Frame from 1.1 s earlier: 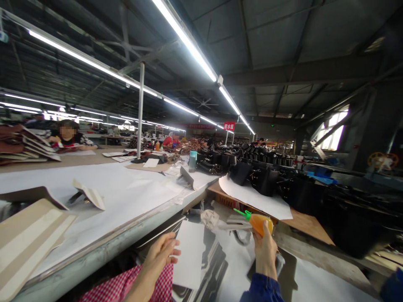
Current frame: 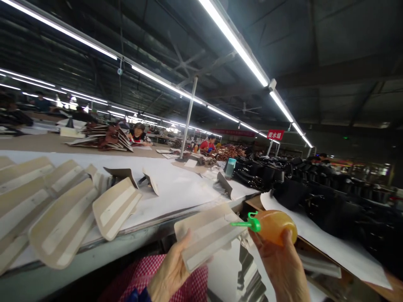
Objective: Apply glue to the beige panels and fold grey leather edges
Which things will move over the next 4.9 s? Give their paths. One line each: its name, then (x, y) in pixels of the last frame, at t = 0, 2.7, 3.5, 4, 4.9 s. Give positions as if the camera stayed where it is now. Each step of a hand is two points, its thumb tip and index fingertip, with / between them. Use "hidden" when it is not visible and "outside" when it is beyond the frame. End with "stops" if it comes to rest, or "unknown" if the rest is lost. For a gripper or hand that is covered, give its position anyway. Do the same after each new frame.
amber glue bottle with green nozzle: (274, 227) (270, 249) (286, 240) (268, 253) (276, 247)
beige striped panel with grey leather back: (209, 233) (218, 246) (219, 246) (215, 248) (212, 246)
left hand: (194, 231)/(201, 230) (206, 270)/(204, 248) (193, 243)/(196, 245) (193, 243)/(195, 246) (187, 247)/(189, 246)
right hand: (284, 224)/(271, 212) (254, 248)/(288, 232) (271, 235)/(307, 228) (268, 252)/(288, 232) (275, 249)/(293, 230)

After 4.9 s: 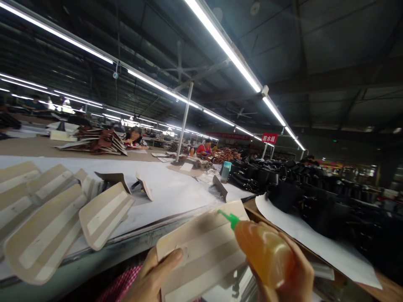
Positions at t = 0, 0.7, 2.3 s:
amber glue bottle with green nozzle: (263, 251) (275, 244) (257, 247)
right hand: (261, 252)/(279, 233) (262, 242)/(293, 229) (254, 247)/(273, 229)

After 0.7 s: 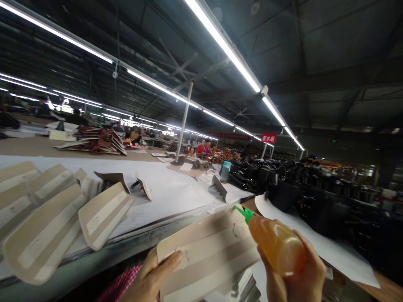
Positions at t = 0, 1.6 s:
amber glue bottle with green nozzle: (276, 244) (258, 248)
left hand: (176, 251)/(181, 254) (174, 260)/(174, 249)
right hand: (263, 242)/(294, 230) (254, 248)/(273, 230)

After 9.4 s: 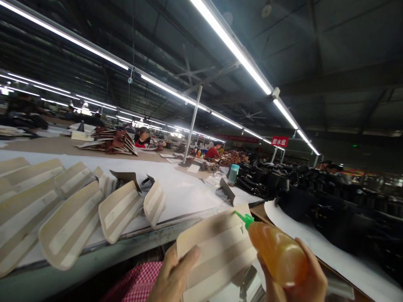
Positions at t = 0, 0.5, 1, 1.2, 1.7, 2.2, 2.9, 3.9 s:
amber glue bottle with green nozzle: (277, 253) (256, 270) (280, 255) (281, 255) (283, 256) (292, 259) (287, 255) (276, 258)
beige striped panel with grey leather back: (217, 254) (213, 254) (214, 254) (214, 254) (214, 253) (215, 257) (212, 252) (208, 251)
left hand: (192, 245)/(194, 247) (196, 271)/(194, 252) unknown
right hand: (268, 253)/(298, 240) (269, 275)/(268, 249) (269, 253)/(300, 241) (271, 248)/(305, 239) (275, 254)/(309, 241) (277, 248)/(321, 241) (277, 250)/(312, 241) (276, 258)/(298, 240)

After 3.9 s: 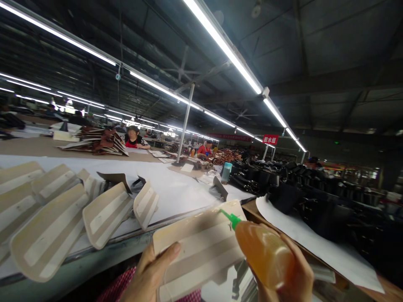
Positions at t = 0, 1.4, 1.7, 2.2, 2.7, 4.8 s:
amber glue bottle with green nozzle: (263, 253) (237, 257) (270, 239) (309, 240) (278, 231) (322, 276)
beige striped panel with grey leather back: (200, 250) (201, 251) (196, 229) (170, 199) (167, 186) (167, 186)
left hand: (176, 240)/(171, 224) (181, 244)/(178, 232) (177, 223)/(177, 220) (173, 200)/(170, 196) (183, 205)/(181, 201) (189, 219)/(188, 215)
right hand: (263, 252)/(284, 233) (240, 266)/(248, 237) (258, 234)/(287, 227) (312, 236)/(316, 229) (288, 232)/(272, 225) (336, 276)/(329, 269)

